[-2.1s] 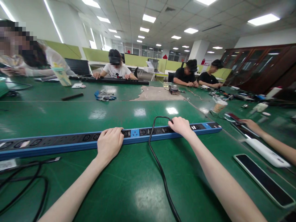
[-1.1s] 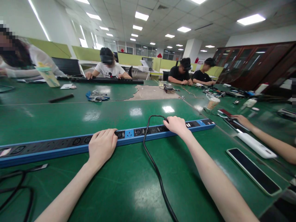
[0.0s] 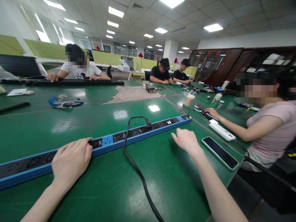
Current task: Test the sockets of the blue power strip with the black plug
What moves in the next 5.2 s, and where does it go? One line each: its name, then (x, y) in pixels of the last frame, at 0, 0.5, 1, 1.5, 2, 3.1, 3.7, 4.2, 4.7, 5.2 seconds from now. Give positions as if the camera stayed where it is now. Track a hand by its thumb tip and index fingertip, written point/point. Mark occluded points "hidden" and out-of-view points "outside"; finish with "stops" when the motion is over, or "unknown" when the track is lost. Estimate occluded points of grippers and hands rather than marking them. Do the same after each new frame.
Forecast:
black plug with cable: (148, 124) (148, 124) (148, 124) (149, 122) (148, 122) (148, 121) (167, 110) (164, 117) stops
right hand: (173, 133)/(178, 135) (195, 143)/(199, 148) (160, 123)/(165, 125) (145, 123)/(152, 125) (145, 123)/(151, 125) (146, 121)/(151, 124) (165, 104)/(167, 112) (161, 117)/(165, 121) stops

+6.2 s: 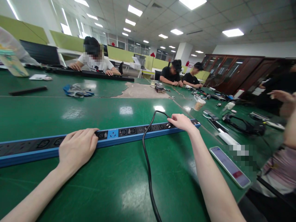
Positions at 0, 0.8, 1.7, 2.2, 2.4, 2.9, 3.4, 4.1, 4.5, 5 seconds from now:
black plug with cable: (171, 120) (174, 122) (171, 124) (169, 126) (169, 126) (169, 126) (170, 125) (169, 125) (169, 125) (177, 116)
right hand: (168, 119)/(173, 123) (180, 118)/(178, 120) (170, 121)/(172, 123) (168, 123)/(173, 127) (168, 124)/(173, 128) (167, 125)/(172, 127) (168, 123)/(172, 126) (168, 124)/(172, 128) (168, 123)/(173, 127) (177, 115)/(181, 120)

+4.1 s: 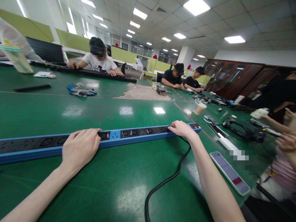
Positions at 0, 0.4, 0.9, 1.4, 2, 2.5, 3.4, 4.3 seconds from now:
black plug with cable: (171, 128) (171, 128) (179, 119) (191, 121) (189, 126) (188, 125) stops
right hand: (169, 127)/(174, 131) (170, 126)/(175, 130) (180, 119)/(183, 124) (193, 120)/(193, 119) (188, 125)/(190, 124) stops

